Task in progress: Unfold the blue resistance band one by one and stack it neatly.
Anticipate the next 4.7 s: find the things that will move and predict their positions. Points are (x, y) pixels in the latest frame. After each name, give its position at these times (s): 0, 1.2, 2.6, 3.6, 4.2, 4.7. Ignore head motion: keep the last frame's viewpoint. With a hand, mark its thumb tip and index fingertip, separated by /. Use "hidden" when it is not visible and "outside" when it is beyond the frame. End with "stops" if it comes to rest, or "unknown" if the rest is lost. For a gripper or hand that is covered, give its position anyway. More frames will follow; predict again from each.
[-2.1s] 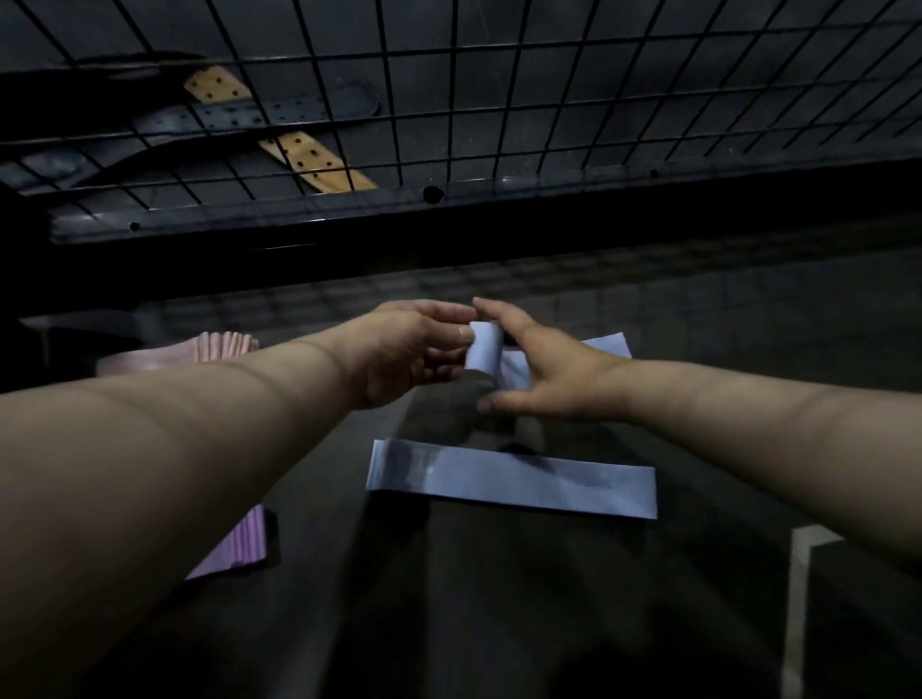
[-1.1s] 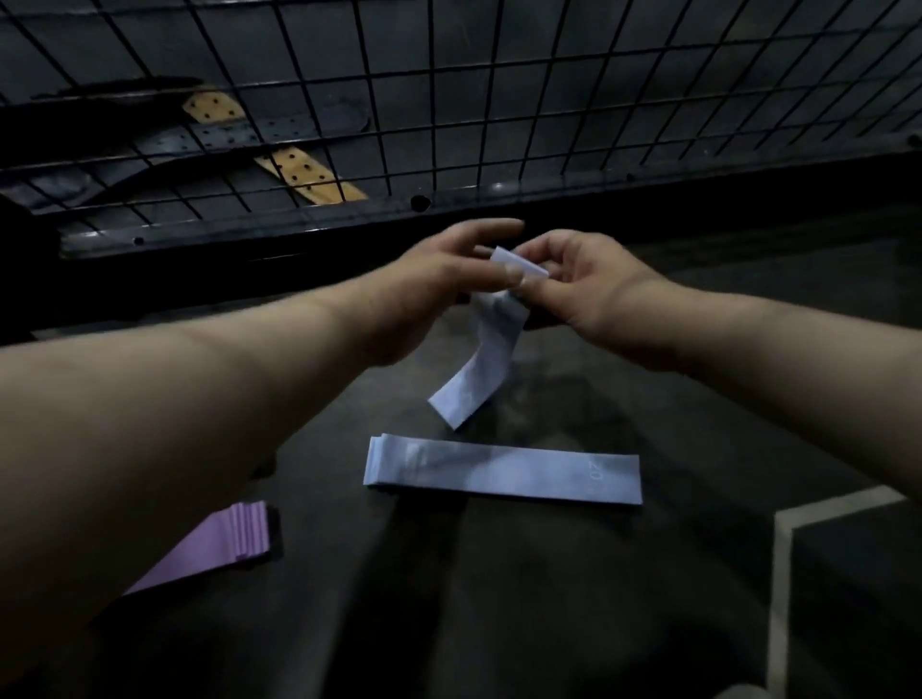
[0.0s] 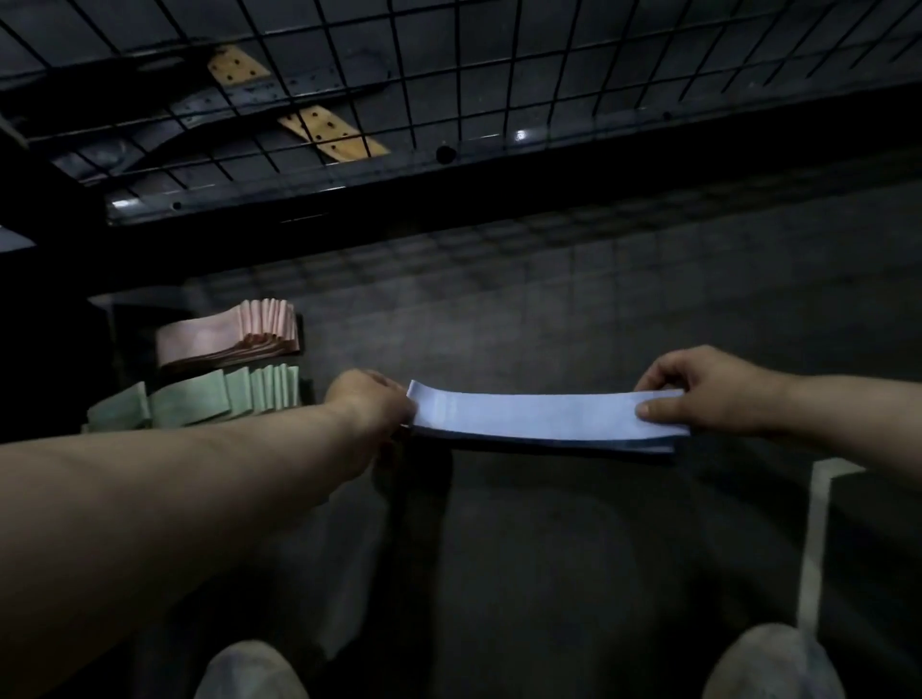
stack of blue resistance bands: (545, 444) (537, 426) (536, 422) (519, 419) (524, 416) (600, 420)
left hand: (409, 419)/(412, 413) (435, 413)/(402, 404) (415, 436)/(415, 416) (422, 414)/(407, 393) (466, 390)/(450, 376) (592, 410)/(574, 382)
right hand: (636, 414)/(639, 402) (628, 418)/(635, 423) (641, 438)/(635, 415) (531, 442)/(525, 396) (550, 461)/(540, 421) (618, 427)/(607, 415)

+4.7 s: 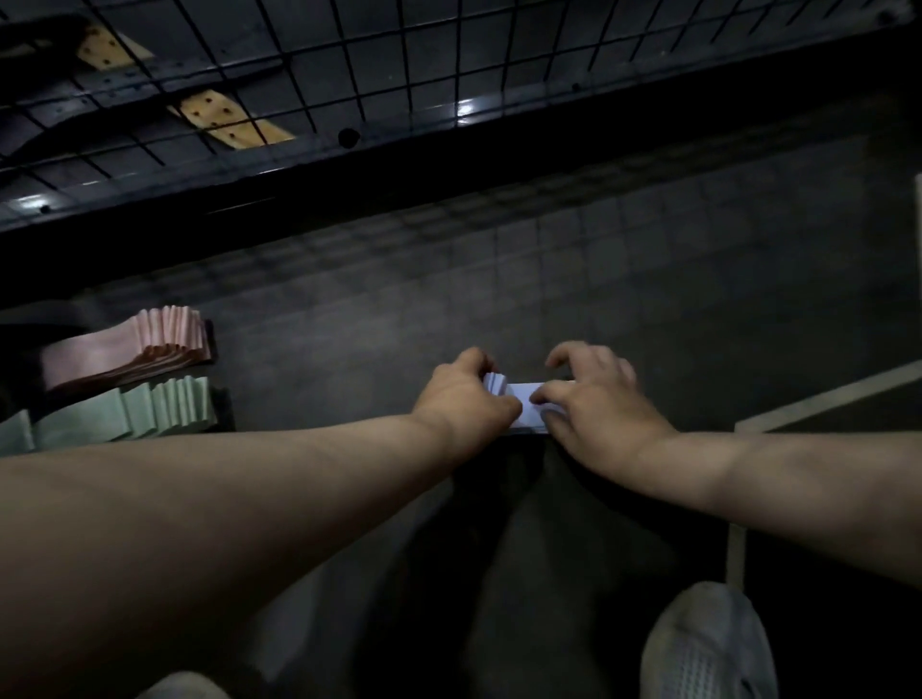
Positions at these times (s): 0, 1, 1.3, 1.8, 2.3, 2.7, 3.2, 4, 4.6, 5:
stack of blue resistance bands: (521, 406) (560, 398) (555, 401) (552, 407) (544, 412) (549, 431) (547, 416) (543, 419) (527, 419) (515, 427)
left hand: (515, 396)/(498, 369) (549, 406)/(545, 380) (527, 397)/(536, 377) (510, 421)/(530, 364) (502, 401)/(497, 377) (510, 458)/(501, 413) (503, 447)/(515, 397) (489, 449)/(490, 417) (486, 438)/(469, 423) (477, 427)/(465, 425)
right hand: (545, 410)/(536, 399) (570, 415)/(588, 419) (556, 410)/(589, 409) (572, 406)/(595, 390) (575, 409)/(603, 391) (578, 451)/(586, 409) (563, 450)/(575, 388) (564, 459)/(577, 387) (557, 428)/(562, 392) (530, 416)/(542, 416)

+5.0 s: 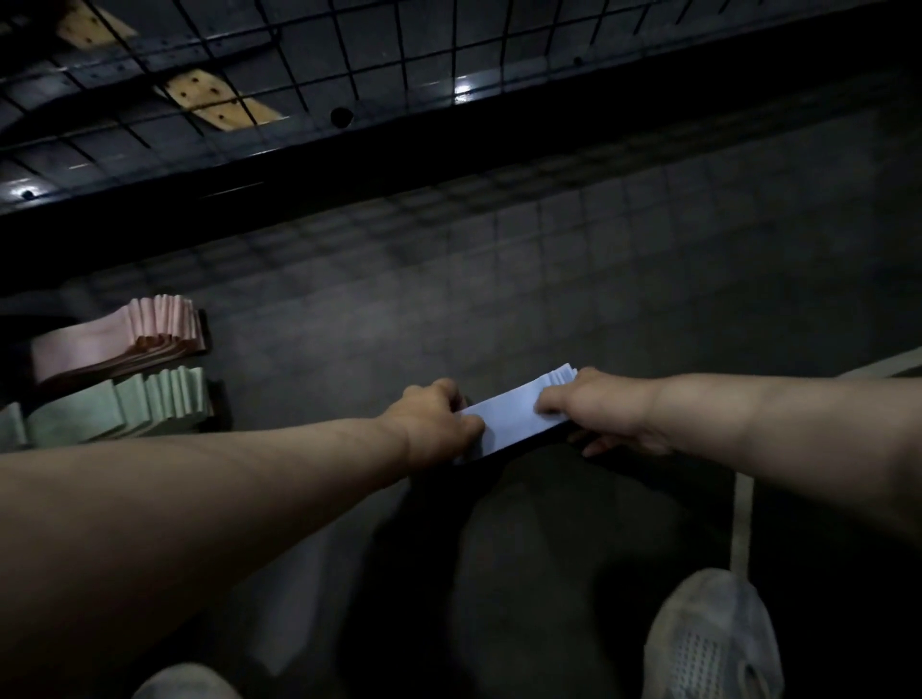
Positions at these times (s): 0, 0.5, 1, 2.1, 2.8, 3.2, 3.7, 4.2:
stack of blue resistance bands: (514, 414) (511, 411) (433, 398) hidden (97, 661) (171, 594) (189, 581) (184, 590)
left hand: (476, 414)/(463, 412) (492, 465)/(468, 409) (386, 424)/(386, 345) unknown
right hand: (530, 402)/(542, 403) (528, 390)/(524, 376) (471, 388)/(441, 390) unknown

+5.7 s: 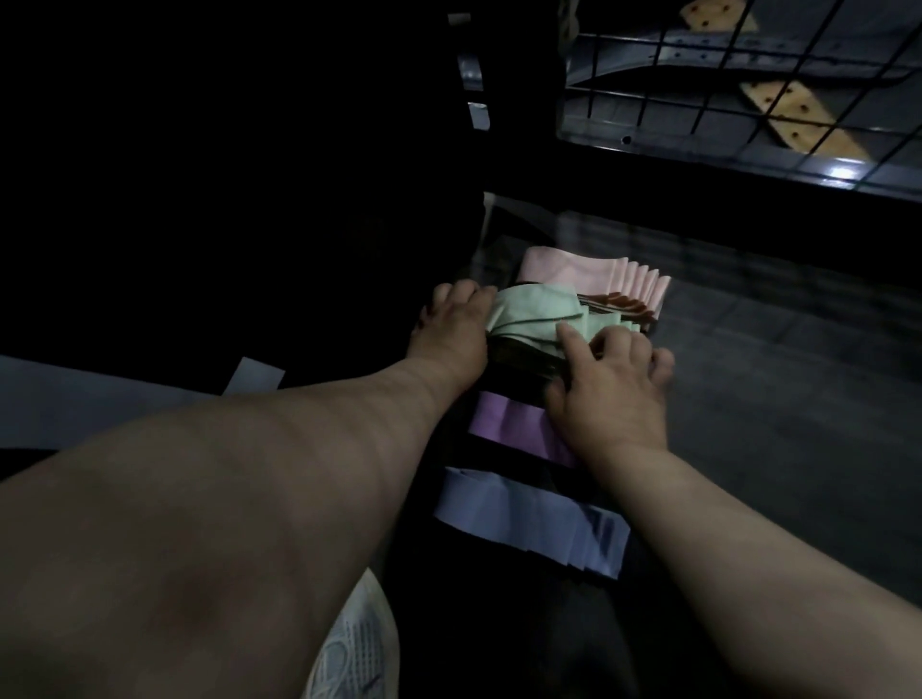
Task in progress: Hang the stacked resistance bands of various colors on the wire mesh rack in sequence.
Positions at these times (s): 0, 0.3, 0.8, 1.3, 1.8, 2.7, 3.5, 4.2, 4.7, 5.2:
stack of green resistance bands: (539, 319) (541, 331) (542, 326) (569, 330) (544, 339) (604, 344) (577, 350) (570, 365) (575, 348) (586, 348)
left hand: (479, 324)/(493, 284) (494, 332)/(511, 302) (510, 309)/(507, 285) (585, 338)/(569, 300) (463, 336)/(480, 280) (599, 357)/(604, 299) (527, 362)/(545, 319) (524, 379)/(546, 341) (520, 374)/(541, 344) (529, 381)/(554, 349)
right hand: (561, 381)/(571, 331) (558, 379)/(570, 342) (577, 384)/(562, 341) (578, 377)/(590, 311) (568, 360)/(586, 350) (618, 352)/(654, 341) (594, 355)/(649, 337) (597, 390)/(611, 353) (607, 394)/(612, 334) (584, 399)/(670, 311)

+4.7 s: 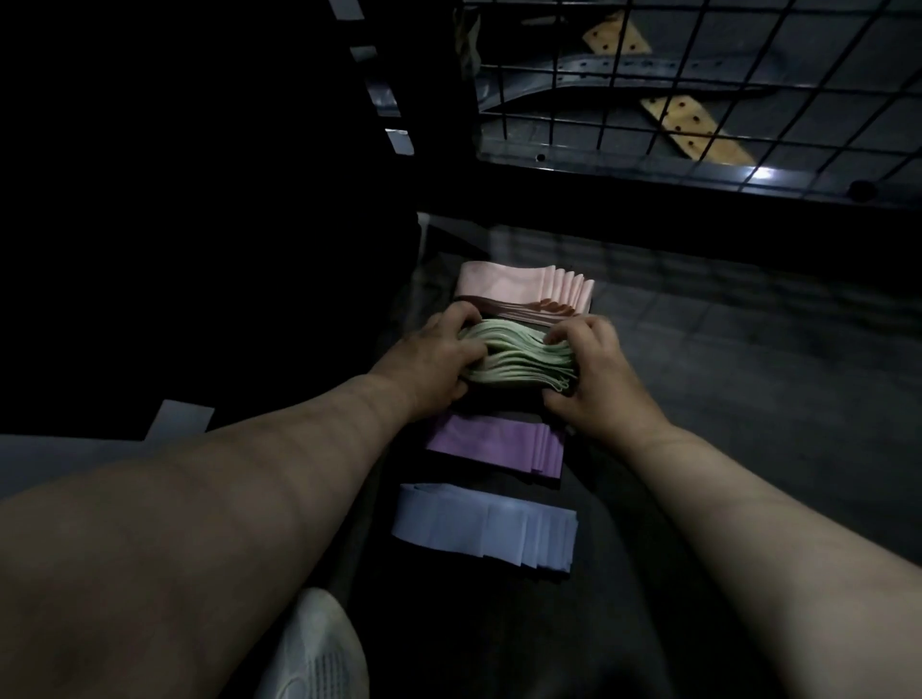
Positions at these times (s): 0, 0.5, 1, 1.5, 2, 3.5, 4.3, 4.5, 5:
stack of green resistance bands: (517, 355) (529, 354) (521, 351) (534, 356) (509, 342) (521, 361) (533, 360) stops
left hand: (464, 385)/(482, 355) (474, 391)/(496, 358) (481, 393)/(491, 358) (484, 395)/(496, 359) (481, 392)/(491, 354) (469, 400)/(496, 364) (482, 396)/(511, 366) stops
right hand: (545, 396)/(544, 339) (527, 403)/(596, 312) (549, 407)/(547, 339) (576, 388)/(609, 321) (497, 350)/(513, 296) (539, 409)/(569, 313) (551, 419)/(587, 367) (552, 426)/(579, 407) (542, 417)/(561, 388)

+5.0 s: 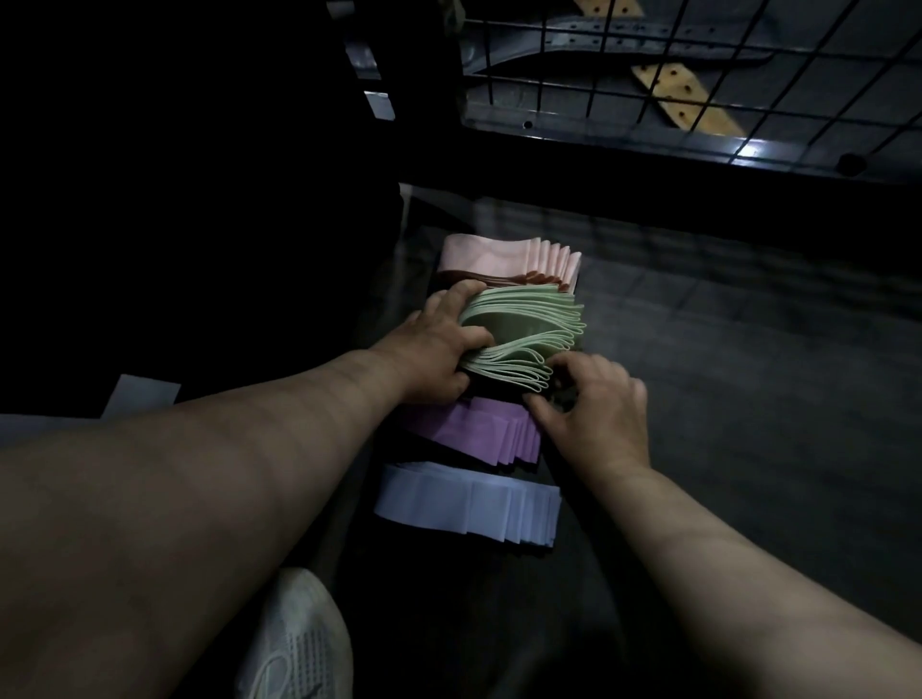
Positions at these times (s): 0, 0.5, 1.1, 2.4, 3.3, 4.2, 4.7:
stack of green resistance bands: (520, 336) (520, 336) (525, 337) (501, 348) (502, 322) hidden hidden
right hand: (527, 393)/(547, 363) (531, 394)/(553, 383) (550, 398)/(567, 382) (488, 394)/(521, 284) (475, 379)/(478, 347) unknown

